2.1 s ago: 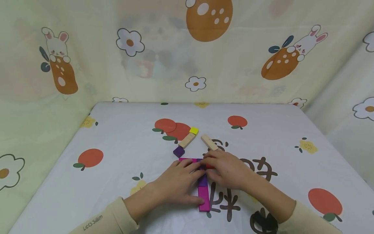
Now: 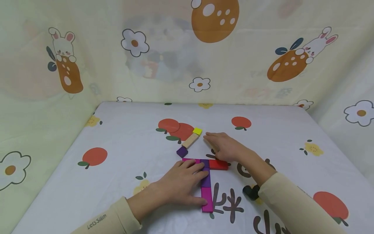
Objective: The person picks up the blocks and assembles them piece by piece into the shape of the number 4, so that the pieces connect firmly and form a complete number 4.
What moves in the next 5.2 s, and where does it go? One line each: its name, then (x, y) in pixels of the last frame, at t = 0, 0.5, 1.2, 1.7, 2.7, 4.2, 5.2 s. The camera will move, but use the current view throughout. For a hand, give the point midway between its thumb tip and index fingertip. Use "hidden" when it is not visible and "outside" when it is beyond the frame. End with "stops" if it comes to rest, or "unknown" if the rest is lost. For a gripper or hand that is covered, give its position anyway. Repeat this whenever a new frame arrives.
plain wooden rectangular block: (209, 143) (209, 143) (207, 146) (204, 149) stops
right hand: (214, 144) (215, 143) (209, 145) (205, 148) (206, 150) (209, 155) (205, 164)

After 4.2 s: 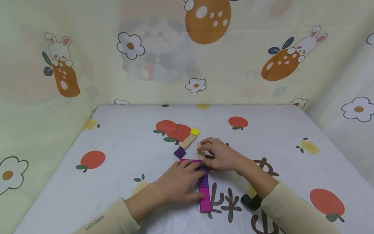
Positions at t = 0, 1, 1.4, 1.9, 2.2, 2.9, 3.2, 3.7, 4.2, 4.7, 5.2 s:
small purple cube: (180, 153) (180, 153) (180, 153) (180, 153) (180, 153) (180, 154) (179, 154) (177, 155) (176, 155) (174, 158) (175, 160)
left hand: (210, 181) (198, 164) (190, 156) (185, 154) (186, 154) (187, 155) (186, 154) (185, 155) (183, 155) (181, 159) (181, 160)
right hand: (206, 155) (203, 164) (202, 170) (200, 176) stops

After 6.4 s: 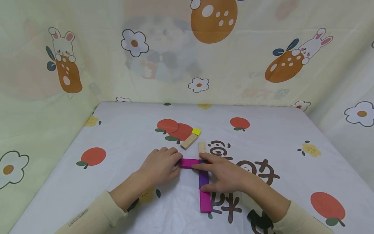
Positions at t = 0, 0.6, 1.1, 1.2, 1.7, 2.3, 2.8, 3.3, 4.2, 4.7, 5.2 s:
left hand: (186, 163) (190, 175) (190, 177) (189, 177) (188, 180) stops
right hand: (203, 176) (202, 176) (202, 176) (202, 175) (201, 160) (199, 143) (194, 143) stops

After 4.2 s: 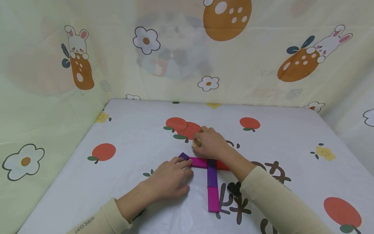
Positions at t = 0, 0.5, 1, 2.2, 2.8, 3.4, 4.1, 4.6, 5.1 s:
plain wooden rectangular block: (198, 142) (198, 141) (198, 142) (191, 147) stops
right hand: (200, 143) (201, 144) (201, 144) (192, 148) (191, 149) (194, 143) (202, 134) (208, 132) (210, 130)

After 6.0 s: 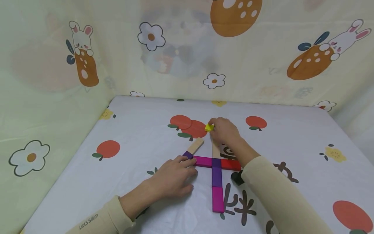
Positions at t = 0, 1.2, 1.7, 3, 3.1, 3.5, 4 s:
small yellow cube: (209, 128) (206, 130) (204, 133) (204, 136) stops
right hand: (216, 128) (213, 130) (210, 133) stops

